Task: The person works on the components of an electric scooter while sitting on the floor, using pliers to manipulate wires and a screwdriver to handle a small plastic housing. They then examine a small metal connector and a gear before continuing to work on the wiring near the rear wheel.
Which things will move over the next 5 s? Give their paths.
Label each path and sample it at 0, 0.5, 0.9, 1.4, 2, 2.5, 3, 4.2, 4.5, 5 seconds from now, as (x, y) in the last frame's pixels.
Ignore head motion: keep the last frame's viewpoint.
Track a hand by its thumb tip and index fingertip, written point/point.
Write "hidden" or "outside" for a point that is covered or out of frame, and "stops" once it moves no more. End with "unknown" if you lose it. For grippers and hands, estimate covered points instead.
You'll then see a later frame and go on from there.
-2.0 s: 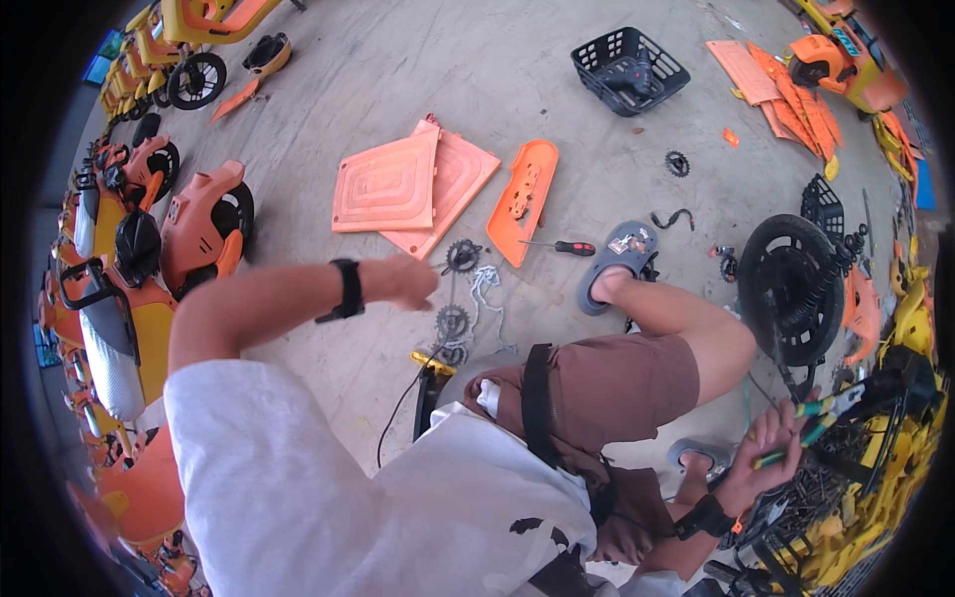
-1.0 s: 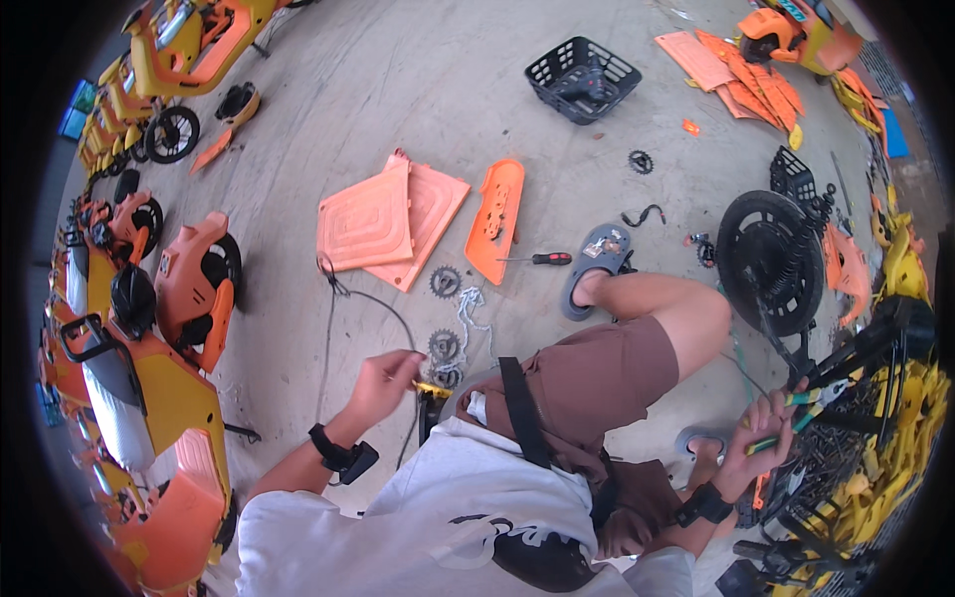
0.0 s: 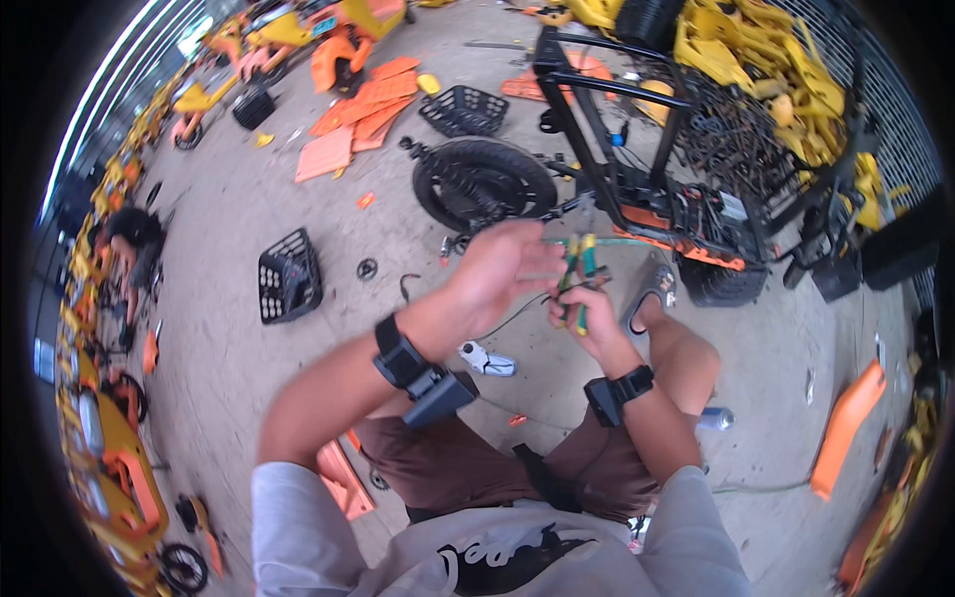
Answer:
green and yellow pliers: (579, 272) (545, 314) (595, 346) (591, 357) (581, 321) (570, 322) (584, 302) (567, 332) (597, 329) (583, 349)
black cable with round connector: (515, 313) (574, 318) (513, 325) (472, 362) (466, 352) stops
left hand: (535, 226)/(545, 228) (544, 329)/(538, 320) (461, 316)/(456, 308) (547, 338)/(546, 340) (538, 330)/(540, 327) (537, 327)/(538, 328) (536, 331)/(538, 330) (541, 328)/(540, 326) (533, 329)/(533, 324) (512, 352)/(505, 342)
right hand: (566, 295)/(555, 274) (533, 323)/(527, 327) (582, 366)/(602, 348) (576, 377)/(588, 362) (574, 343)/(574, 334) (558, 341)/(559, 327) (569, 324)/(568, 306) (568, 354)/(568, 354) (583, 357)/(583, 349) (571, 372)/(570, 368)

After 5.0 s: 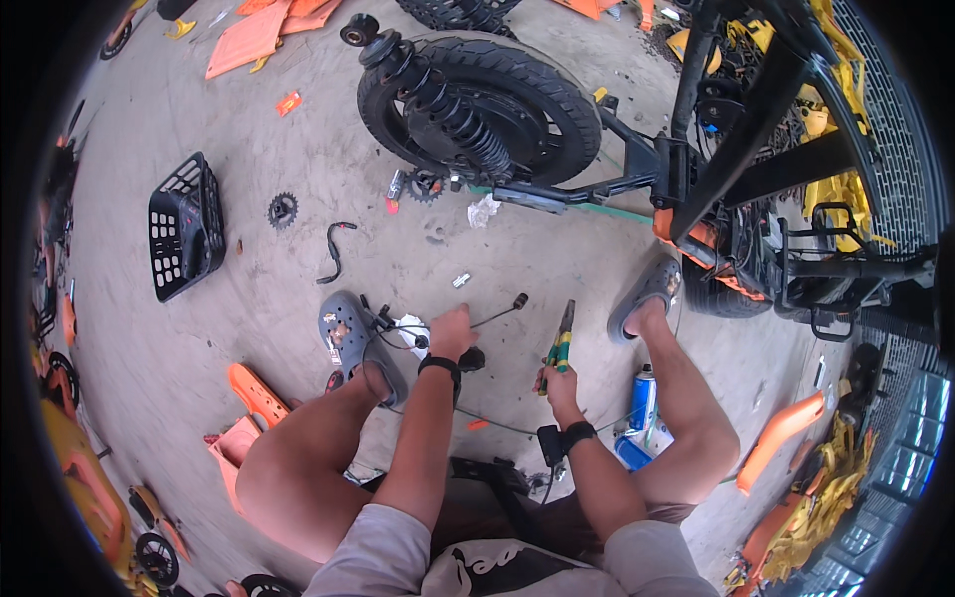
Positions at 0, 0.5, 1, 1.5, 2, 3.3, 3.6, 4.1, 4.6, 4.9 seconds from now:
green and yellow pliers: (563, 342) (559, 352) (551, 351) (545, 348) (550, 351) (637, 325) (613, 304) (585, 299) (543, 315) (532, 330)
black cable with round connector: (418, 328) (452, 316) (431, 325) (447, 309) (444, 326) (457, 318) (446, 339) (464, 326) (436, 315) (438, 309)
left hand: (472, 332)/(463, 317) (450, 314)/(452, 311) (413, 322)/(415, 318) (444, 325)/(418, 317) (436, 343)/(418, 326) (446, 328)/(445, 319) (437, 346)/(422, 343) (460, 335)/(447, 336) (426, 318)/(421, 319) (431, 312)/(426, 312)
right hand: (545, 370)/(543, 361) (542, 375)/(539, 375) (533, 371)/(531, 375) (533, 371)/(528, 378) (537, 373)/(530, 380) (622, 361)/(612, 353) (605, 346)/(597, 336) (575, 332)/(576, 335) (542, 344)/(547, 337) (537, 353)/(544, 346)

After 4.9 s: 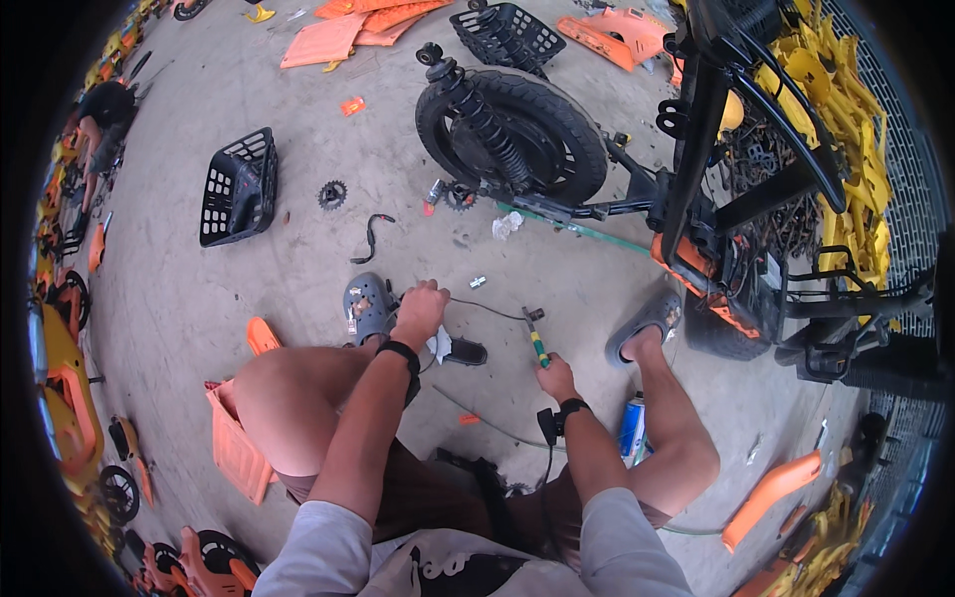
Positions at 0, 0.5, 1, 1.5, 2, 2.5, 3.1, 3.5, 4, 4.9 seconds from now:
green and yellow pliers: (537, 343) (554, 341) (541, 346) (545, 367) stops
black cable with round connector: (454, 300) (372, 225) (524, 297) (494, 300) (499, 300) (526, 302) (511, 324) (513, 309) (506, 311) (493, 315)
left hand: (447, 301)/(442, 302) (516, 227)/(521, 220) (515, 302)/(528, 289) (476, 303)/(508, 284) (487, 309)/(515, 285) (512, 303)/(532, 285) (499, 311)/(515, 296) (493, 313)/(516, 298) (486, 320)/(509, 306) (476, 324)/(505, 308)
right hand: (538, 364)/(546, 360) (543, 364)/(543, 366) (535, 366)/(539, 371) (524, 378)/(535, 385) (532, 385)/(547, 378) (533, 378)/(537, 379) (525, 374)/(525, 379) (522, 378)/(521, 387) (527, 376)/(529, 381) (525, 378)/(529, 380)

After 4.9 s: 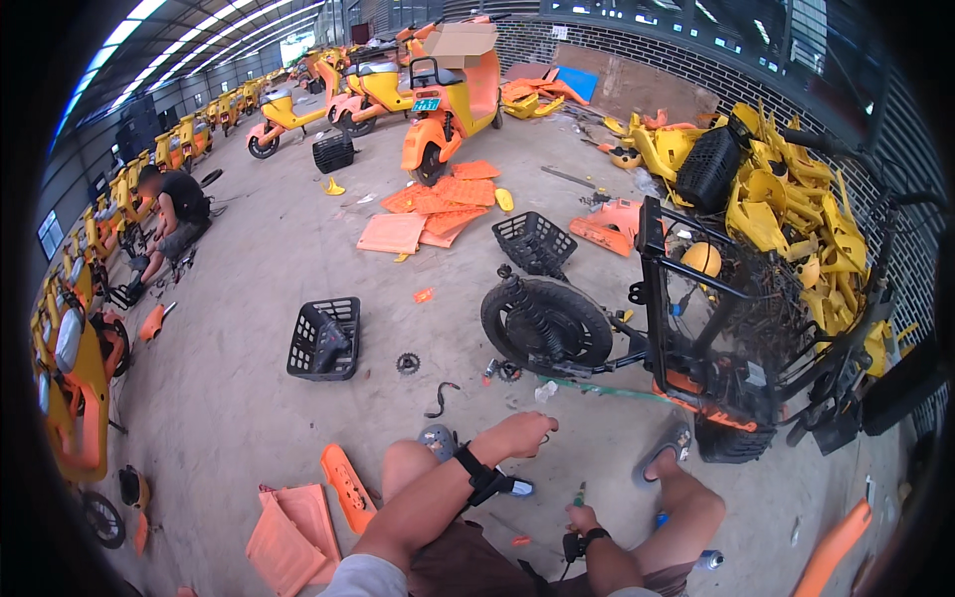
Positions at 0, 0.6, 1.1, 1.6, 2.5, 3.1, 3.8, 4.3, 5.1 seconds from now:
green and yellow pliers: (579, 496) (578, 493) (577, 494) (577, 495) (573, 492) (580, 493) (585, 510) (607, 437) (589, 467)
black cable with round connector: (545, 434) (552, 431) (544, 439) (546, 439) (550, 451) (733, 365) (536, 457) (516, 455) (516, 443)
left hand: (533, 440)/(552, 430) (542, 431)/(560, 419) (536, 434)/(557, 421) (535, 438)/(556, 427) (536, 444)/(542, 441) (734, 340)/(705, 340) (513, 458)/(501, 461) (490, 453)/(480, 458) (500, 440)/(491, 447)
right hand: (565, 509)/(568, 513) (565, 506)/(568, 510) (565, 505)/(568, 509) (565, 508)/(569, 512) (554, 502)/(556, 506) (567, 501)/(566, 501) (578, 529)/(577, 527) (601, 459)/(606, 446) (585, 487)/(594, 475)

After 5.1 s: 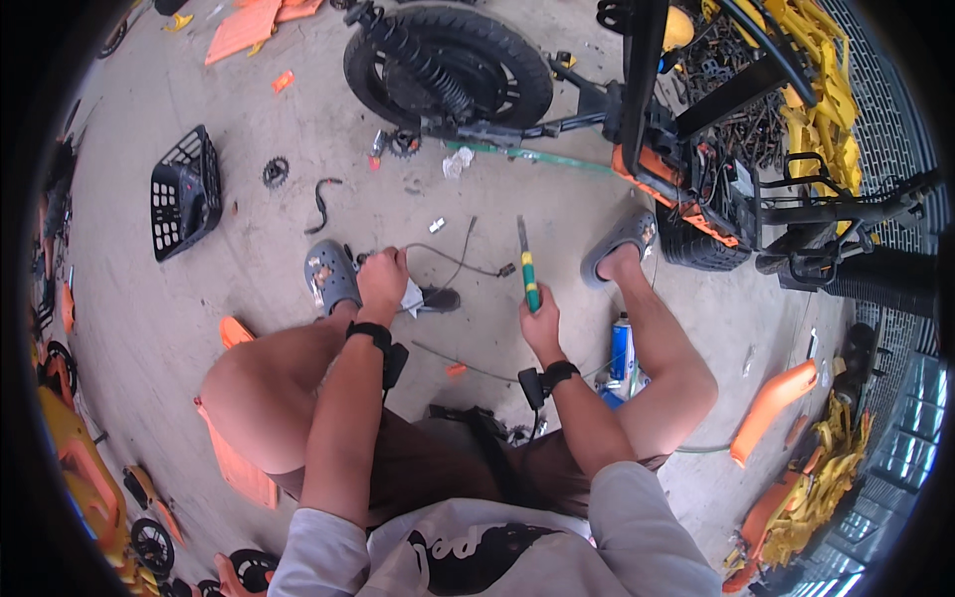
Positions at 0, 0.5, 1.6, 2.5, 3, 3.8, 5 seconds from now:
green and yellow pliers: (528, 272) (517, 306) (499, 321) (521, 299) (517, 316) (514, 333) (516, 302)
black cable with round connector: (425, 248) (418, 251) (428, 219) (423, 227) (440, 234) (437, 242) hidden
left hand: (403, 250)/(394, 259) (392, 250)/(386, 259) (394, 217)/(390, 227) (398, 222)/(395, 232) (423, 234)/(416, 243) (407, 227)/(404, 236) (358, 248)/(360, 241)
right hand: (526, 301)/(536, 282) (513, 329)/(522, 321) (491, 339)/(498, 346) (510, 323)/(517, 329) (508, 339)/(516, 341) (493, 358)/(491, 364) (495, 330)/(495, 338)

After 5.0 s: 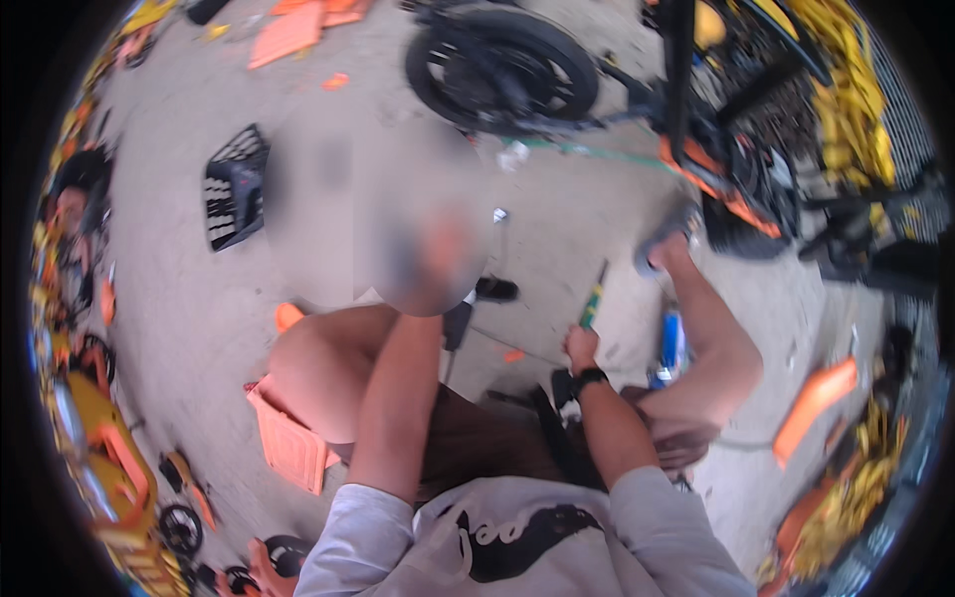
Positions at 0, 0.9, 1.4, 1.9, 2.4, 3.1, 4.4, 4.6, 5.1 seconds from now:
green and yellow pliers: (592, 301) (583, 304) (582, 309) (580, 317) (580, 317) (580, 317) (580, 317) (580, 317) hidden
black cable with round connector: hidden hidden (560, 209) (594, 232) (551, 247) (550, 200) (625, 275) (504, 249) hidden
left hand: (461, 230)/(462, 225) (584, 220)/(583, 215) (532, 221)/(534, 234) (508, 217)/(501, 216) (644, 357)/(664, 284) (612, 318)/(649, 299) (617, 293)/(633, 254) (653, 287)/(653, 276) (725, 260)/(726, 244)
right hand: (570, 325)/(569, 333) (592, 313)/(604, 313) (601, 254)/(599, 233) (707, 283)/(698, 248) (643, 282)/(645, 253) (648, 326)/(681, 296) (640, 293)/(655, 267) (683, 276)/(685, 261) (734, 248)/(736, 243)

